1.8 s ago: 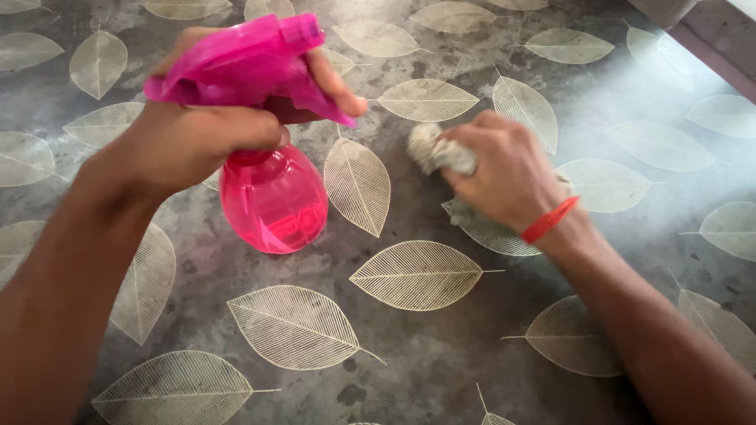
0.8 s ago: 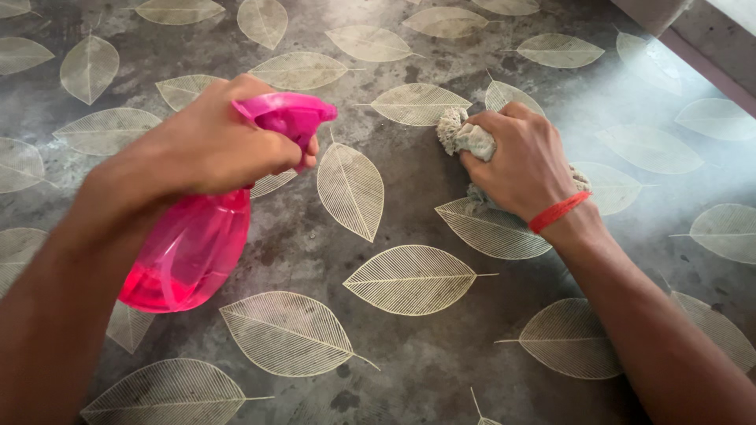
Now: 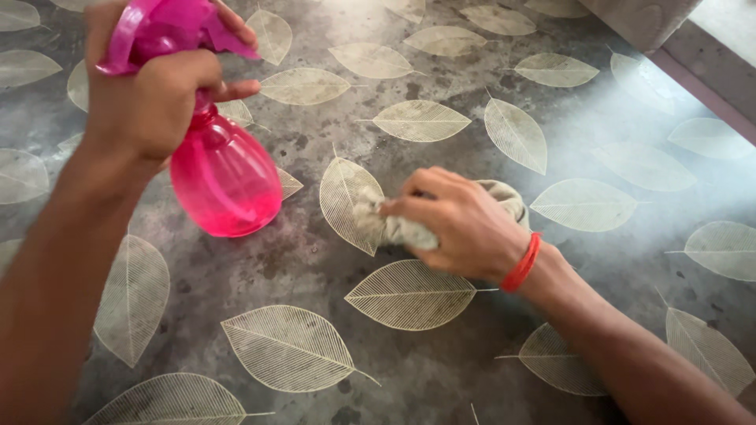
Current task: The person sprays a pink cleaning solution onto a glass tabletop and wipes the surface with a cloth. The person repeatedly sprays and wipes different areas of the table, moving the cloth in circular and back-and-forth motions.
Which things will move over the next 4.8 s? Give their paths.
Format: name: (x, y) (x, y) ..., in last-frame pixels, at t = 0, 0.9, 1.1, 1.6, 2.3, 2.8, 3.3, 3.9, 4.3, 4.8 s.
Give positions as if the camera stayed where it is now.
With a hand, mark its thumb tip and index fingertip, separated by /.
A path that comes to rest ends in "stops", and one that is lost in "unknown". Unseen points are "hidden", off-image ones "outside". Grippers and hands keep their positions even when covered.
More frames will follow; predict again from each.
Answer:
pink spray bottle: (203, 124) (226, 127) (224, 124) (227, 126) (226, 126) (224, 126) (231, 122) (224, 120) (224, 120) (230, 109)
grey-white cleaning cloth: (419, 224) (457, 123) (445, 128) (384, 203) (451, 121) (526, 111) (432, 134) (550, 97) (607, 115) (535, 124)
left hand: (212, 67)/(233, 30) (234, 66)/(260, 28) (234, 70)/(265, 34) (235, 74)/(263, 39) (235, 74)/(261, 31) (238, 71)/(269, 25) (237, 74)/(266, 35) (237, 71)/(264, 31) (237, 72)/(268, 37) (237, 57)/(271, 26)
right hand: (405, 239)/(385, 214) (441, 117)/(450, 106) (427, 130)/(433, 113) (368, 220)/(353, 196) (435, 112)/(450, 93) (518, 100)/(533, 96) (413, 139)/(422, 122) (537, 98)/(554, 86) (595, 99)/(621, 93) (515, 127)/(525, 106)

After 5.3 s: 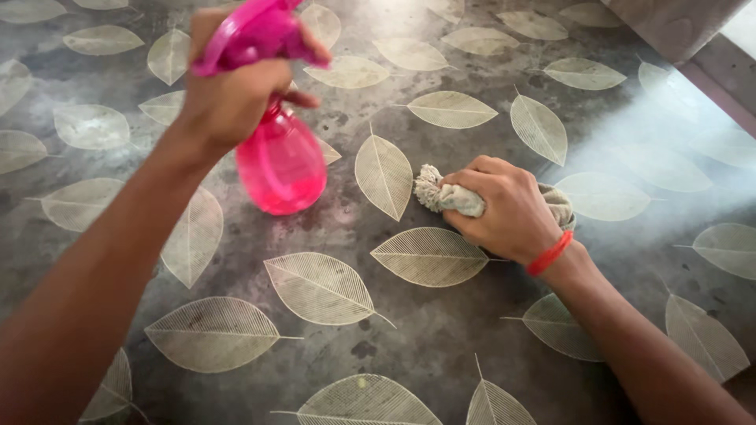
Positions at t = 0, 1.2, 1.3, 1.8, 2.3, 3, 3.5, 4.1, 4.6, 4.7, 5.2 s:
pink spray bottle: (272, 109) (167, 347) (161, 347) (147, 258) (151, 242) (146, 239) (204, 248) (205, 252) (207, 254) stops
grey-white cleaning cloth: (470, 201) (470, 202) (470, 202) (390, 298) (408, 248) (403, 253) (408, 231) (403, 239) (480, 168) (506, 160) (416, 144)
left hand: (284, 65)/(312, 22) (245, 273)/(231, 288) (237, 270)/(238, 276) (153, 212)/(180, 160) (156, 219)/(165, 159) (177, 222)/(192, 169) (247, 242)/(249, 174) (260, 259)/(270, 225) (258, 267)/(265, 251) stops
right hand: (450, 210)/(443, 187) (451, 212)/(447, 188) (453, 212)/(449, 189) (363, 326)/(344, 298) (395, 261)/(392, 238) (386, 269)/(374, 239) (393, 241)/(384, 213) (388, 249)/(382, 220) (468, 168)/(470, 147) (492, 158)/(498, 145) (395, 146)/(404, 130)

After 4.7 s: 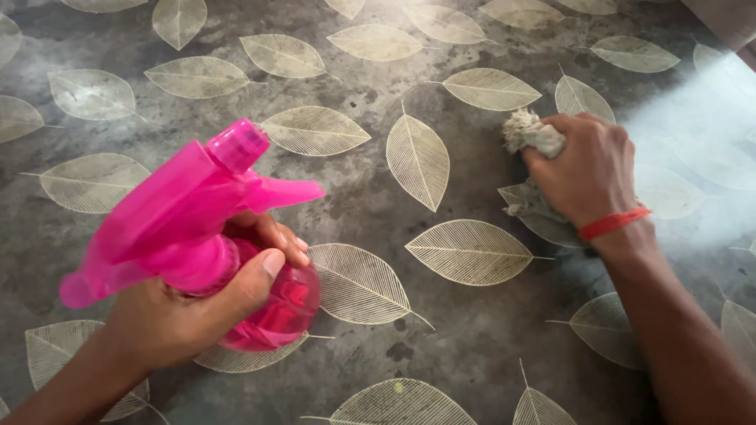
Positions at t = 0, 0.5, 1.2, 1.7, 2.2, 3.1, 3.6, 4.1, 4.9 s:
pink spray bottle: (215, 248) (220, 253) (230, 255) (231, 257) (238, 257) (231, 263) (232, 257) (229, 254) (210, 263)
grey-white cleaning cloth: (546, 148) (445, 123) (381, 184) (380, 188) (390, 113) (375, 142) (478, 90) (494, 84) (426, 283)
left hand: (272, 264)/(280, 249) (277, 263)/(282, 251) (283, 270)/(285, 255) (284, 269)/(280, 260) (291, 269)/(286, 266) (286, 270)/(282, 267) (283, 268)/(279, 260) (277, 263)/(260, 202) (280, 276)/(294, 181)
right hand: (531, 144)/(538, 129) (422, 124)/(433, 106) (367, 189)/(362, 163) (367, 201)/(361, 177) (368, 112)/(374, 89) (360, 145)/(357, 118) (461, 76)/(476, 58) (481, 71)/(491, 59) (410, 301)/(386, 264)

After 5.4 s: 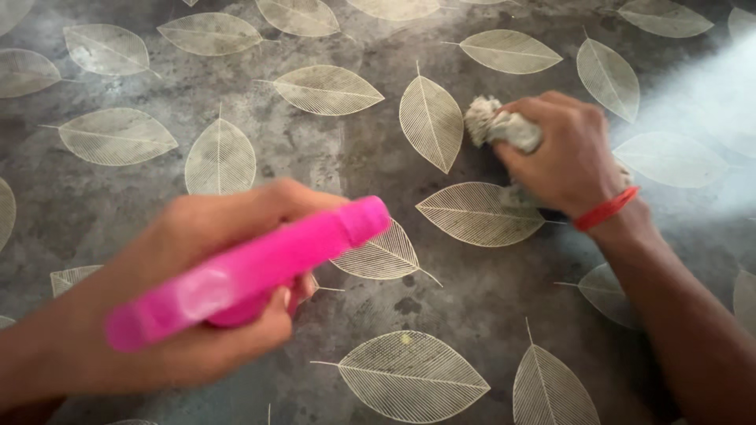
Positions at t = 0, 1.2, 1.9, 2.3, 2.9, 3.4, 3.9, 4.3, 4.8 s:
pink spray bottle: (248, 281) (233, 260) (238, 215) (244, 221) (247, 217) (244, 208) (249, 207) (246, 207) (262, 213)
grey-white cleaning cloth: (520, 137) (519, 137) (454, 369) (451, 273) (497, 261) (572, 260) (625, 226) (585, 267) (594, 250)
left hand: (294, 295)/(363, 228) (277, 274)/(321, 219) (298, 241)/(320, 169) (299, 246)/(327, 166) (296, 245)/(325, 160) (294, 231)/(310, 151) (293, 226)/(313, 155) (292, 228)/(306, 150) (307, 241)/(336, 189)
right hand: (493, 143)/(498, 111) (498, 142)/(500, 113) (441, 392)/(415, 359) (428, 294)/(413, 264) (475, 267)/(473, 233) (542, 258)/(550, 226) (596, 222)/(608, 194) (565, 266)/(566, 232) (570, 251)/(577, 211)

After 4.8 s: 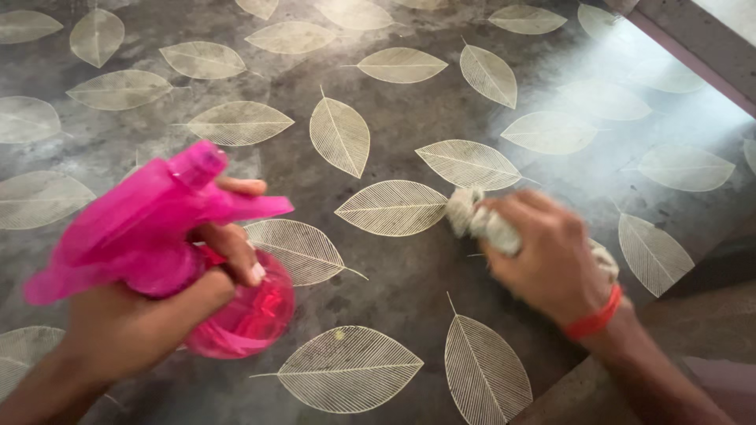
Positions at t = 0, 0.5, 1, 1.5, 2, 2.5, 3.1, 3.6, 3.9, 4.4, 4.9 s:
pink spray bottle: (177, 254) (275, 257) (269, 253) (260, 250) (259, 252) (256, 252) (247, 260) (255, 261) (323, 277) (297, 262) (352, 192)
grey-white cleaning cloth: (503, 233) (471, 249) (500, 222) (508, 107) (486, 237) (548, 89) (527, 243) (557, 165) (567, 127) (613, 119) (611, 120)
left hand: (230, 274)/(250, 219) (316, 276)/(346, 234) (307, 276)/(342, 217) (301, 274)/(331, 218) (304, 275)/(333, 227) (296, 273)/(310, 261) (294, 282)/(337, 208) (302, 277)/(348, 208) (339, 294)/(419, 234) (351, 247)/(392, 208) (401, 160)/(406, 155)
right hand: (485, 237)/(484, 202) (455, 252)/(448, 222) (484, 228)/(476, 200) (488, 110)/(491, 89) (466, 251)/(455, 218) (536, 88)/(547, 66) (504, 250)/(495, 219) (536, 169)/(537, 140) (546, 131)/(553, 103) (595, 110)/(611, 99) (593, 110)/(609, 93)

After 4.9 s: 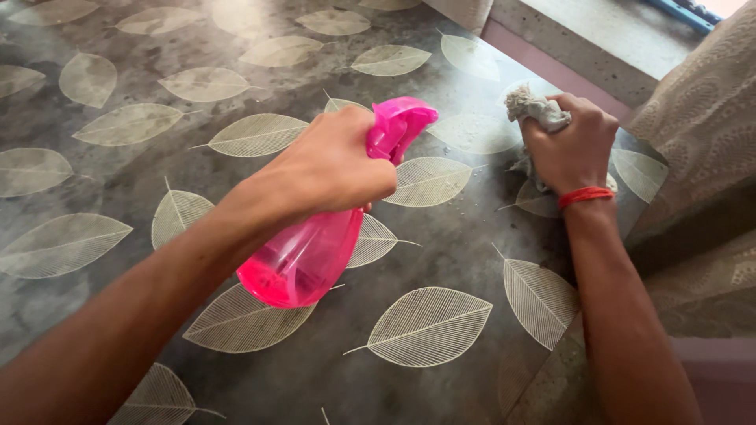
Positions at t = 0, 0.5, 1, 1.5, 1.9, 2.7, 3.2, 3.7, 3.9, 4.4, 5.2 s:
pink spray bottle: (331, 213) (286, 206) (288, 193) (304, 185) (306, 184) (308, 180) (322, 180) (307, 180) stops
grey-white cleaning cloth: (546, 120) (526, 144) (510, 141) (473, 232) (461, 138) (484, 185) (516, 83) (474, 119) (514, 157) (542, 81) (530, 52)
left hand: (372, 175)/(375, 172) (317, 187)/(334, 133) (329, 191)/(337, 125) (340, 191)/(357, 120) (342, 190)/(358, 124) (343, 186)/(359, 115) (351, 186)/(370, 123) (344, 185)/(358, 109) (343, 186)/(359, 113) (342, 191)/(359, 139) (348, 195)/(360, 124)
right hand: (530, 114)/(539, 98) (501, 142)/(509, 119) (494, 146)/(497, 123) (455, 241)/(445, 214) (448, 144)/(445, 120) (470, 196)/(461, 173) (509, 80)/(518, 65) (467, 129)/(460, 106) (496, 161)/(495, 136) (533, 79)/(542, 66) (514, 49)/(522, 35)

